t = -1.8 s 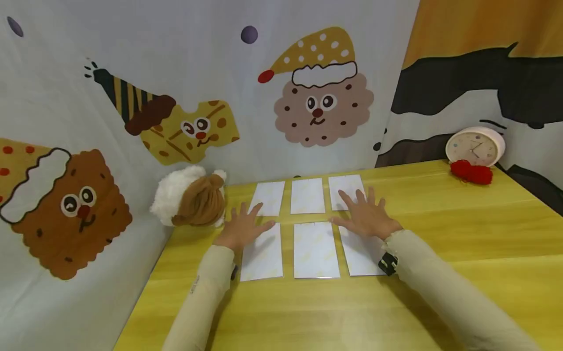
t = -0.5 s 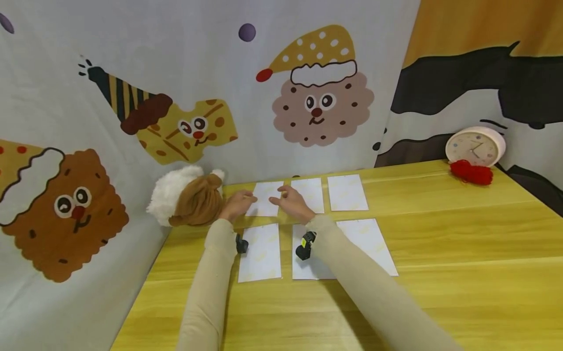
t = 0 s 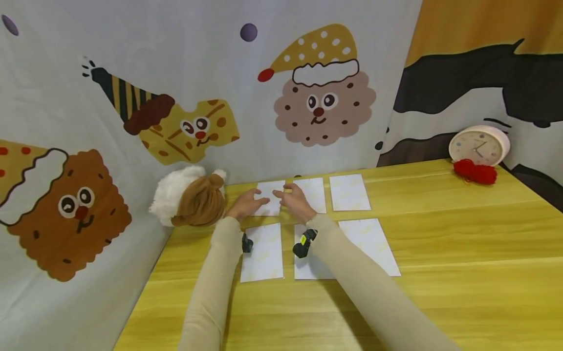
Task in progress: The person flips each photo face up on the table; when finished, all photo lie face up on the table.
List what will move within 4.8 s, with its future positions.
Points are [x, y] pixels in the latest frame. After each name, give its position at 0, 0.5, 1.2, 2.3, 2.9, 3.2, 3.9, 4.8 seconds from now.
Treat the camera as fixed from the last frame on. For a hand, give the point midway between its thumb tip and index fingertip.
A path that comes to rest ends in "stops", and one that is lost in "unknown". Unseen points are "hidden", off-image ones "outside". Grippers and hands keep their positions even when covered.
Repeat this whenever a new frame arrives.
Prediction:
photo of a person in a sunset field: [269, 197] [271, 186] [266, 189] [260, 183] [264, 196] stops
left hand: [266, 196] [274, 192] [267, 181] [245, 179] [251, 204] [253, 204] [296, 191] [315, 186]
right hand: [280, 188] [279, 180] [274, 181] [267, 187] [271, 206] [271, 205] [320, 181] [323, 173]

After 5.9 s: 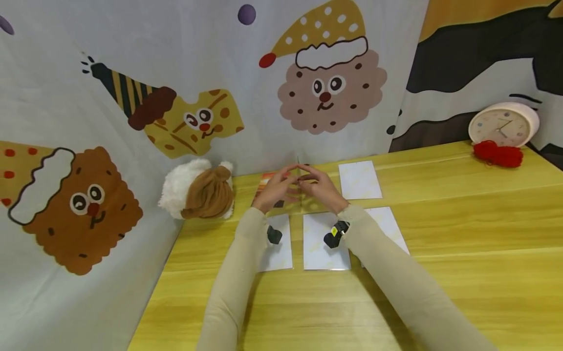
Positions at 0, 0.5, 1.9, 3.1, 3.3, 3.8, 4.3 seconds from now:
photo of a motorcycle rider: [299, 180] [301, 179] [313, 182] [314, 186] stops
left hand: [299, 170] [297, 171] [301, 190] [344, 174] [345, 176] [359, 179] [362, 163]
right hand: [299, 174] [297, 176] [324, 184] [383, 165] [381, 166] [384, 164] [367, 157]

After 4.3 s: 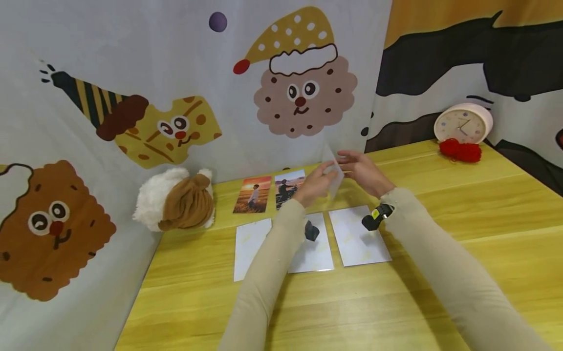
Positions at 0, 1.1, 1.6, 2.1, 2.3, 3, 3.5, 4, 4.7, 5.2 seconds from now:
photo of a person in a green forest: [333, 173] [312, 171] [309, 175] [331, 173] [336, 180] [330, 181] stops
left hand: [338, 165] [309, 168] [302, 176] [321, 184] [324, 189] [255, 215] [229, 248] [234, 248] [250, 231] [241, 225]
right hand: [343, 159] [312, 174] [319, 181] [344, 177] [349, 182] [324, 180] [275, 223] [269, 227] [255, 224] [240, 227]

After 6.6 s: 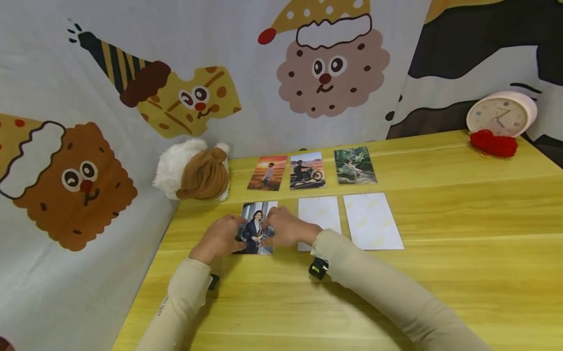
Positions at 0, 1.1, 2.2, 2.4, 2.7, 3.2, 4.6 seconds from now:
dark photo of a person in a gym: [320, 215] [320, 215] [316, 215] [315, 213] [310, 218] [303, 214] [309, 221]
left hand: [247, 235] [301, 223] [313, 224] [314, 215] [311, 203] [295, 199] [310, 221]
right hand: [261, 238] [335, 215] [335, 188] [327, 185] [313, 192] [297, 204] [335, 217]

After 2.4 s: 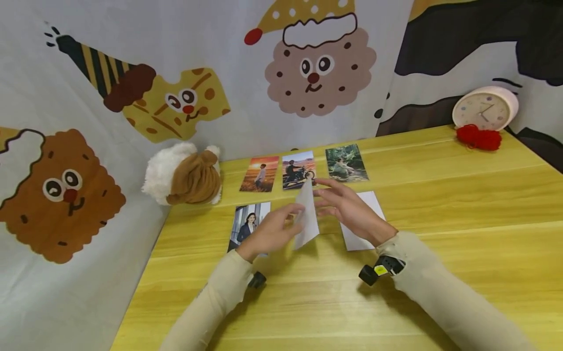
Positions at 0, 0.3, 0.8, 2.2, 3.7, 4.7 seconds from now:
dark photo of a person in a gym: [307, 214] [302, 219] [294, 215] [302, 222] stops
photo of a person in a blue shirt: [360, 229] [360, 229] [360, 229] [360, 229] [370, 210] hidden
left hand: [307, 215] [303, 203] [287, 200] [303, 221] [344, 195] unknown
right hand: [319, 184] [305, 192] [290, 205] [328, 216] [362, 205] unknown

